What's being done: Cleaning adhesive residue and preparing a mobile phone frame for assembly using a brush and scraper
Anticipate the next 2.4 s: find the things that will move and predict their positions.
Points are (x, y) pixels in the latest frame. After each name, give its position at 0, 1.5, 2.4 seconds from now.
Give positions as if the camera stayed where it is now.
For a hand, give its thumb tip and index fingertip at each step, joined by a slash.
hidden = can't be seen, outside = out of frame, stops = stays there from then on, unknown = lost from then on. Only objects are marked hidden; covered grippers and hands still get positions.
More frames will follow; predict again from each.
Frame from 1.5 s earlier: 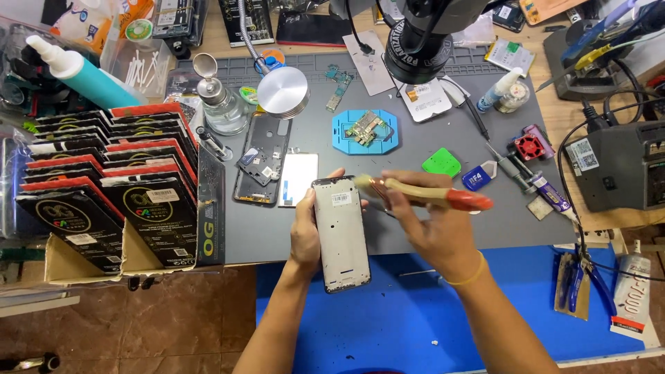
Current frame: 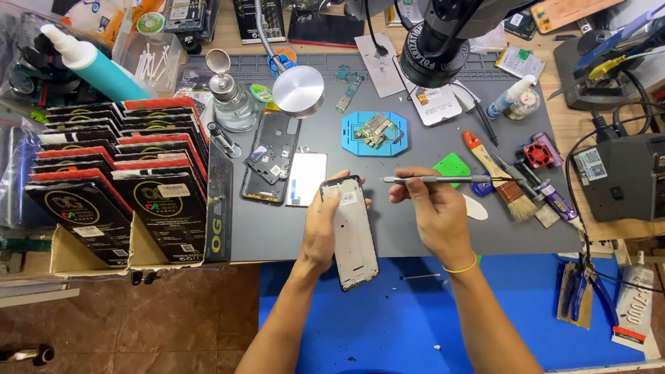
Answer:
silver metal scraper: (437, 179) (406, 196) (408, 213)
left hand: (335, 195)/(350, 171) (345, 199)/(346, 173) (348, 198)/(350, 173)
right hand: (412, 178)/(397, 173) (367, 177)/(376, 184) (371, 189)/(381, 200)

